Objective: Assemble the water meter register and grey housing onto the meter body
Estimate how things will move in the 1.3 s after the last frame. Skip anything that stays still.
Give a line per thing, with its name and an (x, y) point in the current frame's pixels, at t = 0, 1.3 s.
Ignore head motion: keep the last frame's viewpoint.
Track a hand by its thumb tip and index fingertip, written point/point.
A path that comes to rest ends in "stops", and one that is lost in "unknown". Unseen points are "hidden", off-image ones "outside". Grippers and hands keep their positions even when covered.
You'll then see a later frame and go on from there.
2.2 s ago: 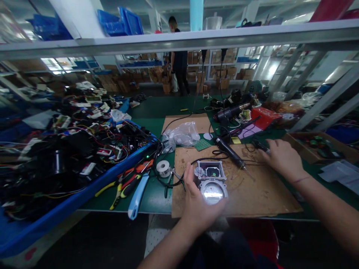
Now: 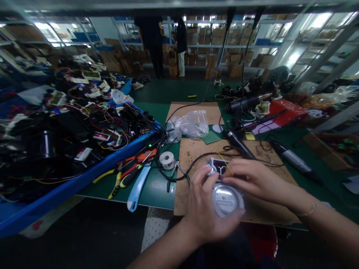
left hand: (237, 208)/(218, 175) (231, 207)/(206, 165)
right hand: (226, 181)/(225, 182) (296, 154)/(302, 155)

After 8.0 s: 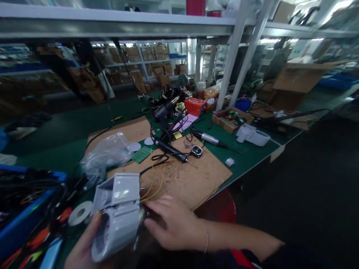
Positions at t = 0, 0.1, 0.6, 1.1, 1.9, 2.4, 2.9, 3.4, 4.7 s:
grey plastic meter housing: (119, 209) (128, 200) (147, 188) stops
metal water meter body with register dial: (135, 228) (123, 217) (143, 203) stops
clear plastic bag: (107, 155) (107, 155) (107, 155) (107, 155) (89, 128) (99, 106) (104, 104) (109, 87) (97, 127)
left hand: (107, 216)/(113, 198) (121, 200)/(123, 187) (138, 182)/(141, 177) (112, 196)/(108, 187) (118, 202)/(113, 192) (118, 202)/(111, 194) stops
right hand: (145, 228)/(143, 208) (151, 222)/(150, 211) (161, 212)/(157, 206) (144, 150)/(149, 146) (51, 94)/(74, 105) (51, 50)/(56, 60) (44, 27)/(46, 55) outside/(36, 16) (36, 78)/(40, 88)

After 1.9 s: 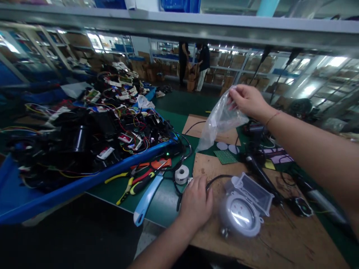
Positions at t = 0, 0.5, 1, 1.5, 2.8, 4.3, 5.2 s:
grey plastic meter housing: (247, 203) (247, 203) (247, 203) (247, 203) (247, 203) (245, 202) (250, 210)
clear plastic bag: (222, 120) (249, 108) (282, 115) (298, 101) (236, 123) (228, 139) (228, 139)
left hand: (210, 190)/(209, 178) (209, 190)/(207, 179) (209, 190)/(207, 179) (208, 191)/(207, 180) (209, 191)/(207, 180) (254, 235)/(242, 208) unknown
right hand: (235, 88)/(228, 99) (273, 58)/(266, 66) (328, 42)/(310, 66) outside/(338, 33) (257, 78)/(249, 85) (268, 203)/(256, 189) (267, 210)/(259, 197)

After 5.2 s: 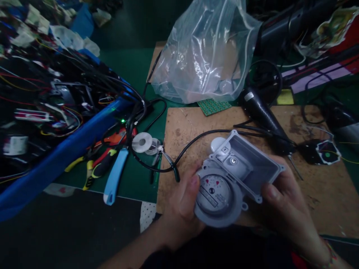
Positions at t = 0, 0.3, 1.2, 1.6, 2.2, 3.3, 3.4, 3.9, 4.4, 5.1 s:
grey plastic meter housing: (237, 176) (236, 175) (199, 150) (198, 145) (226, 184) (214, 181) (216, 184) (224, 180) (228, 181) (229, 185)
metal water meter body with register dial: (215, 194) (215, 193) (208, 174) (199, 201) (214, 247) (211, 239) (214, 248) (213, 236) (217, 236) (216, 241)
right hand: (261, 182)/(254, 158) (263, 182)/(256, 159) outside outside/(319, 231) unknown

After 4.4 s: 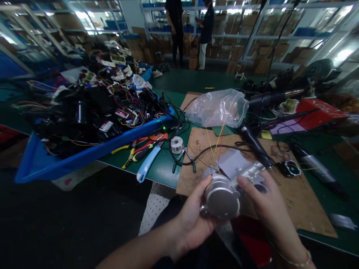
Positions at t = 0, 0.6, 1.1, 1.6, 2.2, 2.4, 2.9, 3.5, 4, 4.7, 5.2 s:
grey plastic meter housing: (232, 165) (232, 167) (218, 161) (234, 180) (241, 184) (241, 183) (247, 185) (208, 160) (199, 159) (217, 167) (246, 175)
metal water meter body with register dial: (224, 197) (222, 201) (224, 194) (219, 188) (225, 191) (225, 191) (219, 194) (218, 187) (217, 187) (223, 185) (220, 188)
left hand: (209, 177)/(227, 186) (208, 179)/(224, 187) (213, 181)/(208, 171) (219, 199)/(207, 172) (243, 203)/(230, 160) (241, 201)/(230, 163) (236, 201)/(230, 166) (201, 171)/(197, 152) (188, 157)/(189, 148) (211, 176)/(200, 153) (243, 193)/(230, 159)
right hand: (236, 176)/(241, 168) (236, 181)/(242, 165) (237, 181)/(253, 167) (236, 180)/(233, 173) (239, 181)/(238, 169) (238, 181)/(237, 168) (240, 183)/(238, 169) (234, 183)/(239, 169) (234, 183)/(240, 168) (233, 178)/(237, 165) (236, 181)/(238, 166)

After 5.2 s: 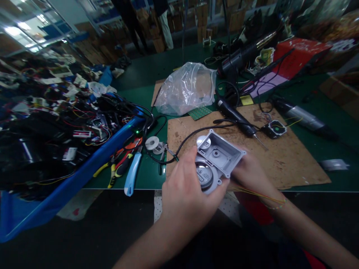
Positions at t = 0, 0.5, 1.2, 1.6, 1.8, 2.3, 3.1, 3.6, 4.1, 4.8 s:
metal water meter body with register dial: (204, 176) (211, 177) (209, 179) (211, 178) (211, 174) (213, 179) (208, 179) stops
black motor module with wires: (275, 129) (275, 129) (275, 129) (275, 129) (275, 129) (275, 129) (277, 127) (263, 120) (241, 109) (216, 129)
left hand: (222, 177)/(198, 147) (223, 176)/(205, 143) (220, 174)/(204, 146) (216, 172)/(203, 147) (217, 173)/(202, 147) (231, 190)/(196, 151) (194, 185)/(168, 152) (176, 168)/(166, 151) (171, 176)/(170, 164) (201, 104)/(207, 86)
right hand: (221, 162)/(219, 145) (223, 161)/(221, 152) (222, 161)/(221, 150) (228, 160)/(221, 146) (239, 147)/(226, 141) (226, 141)/(214, 143) (273, 132)/(283, 126) unknown

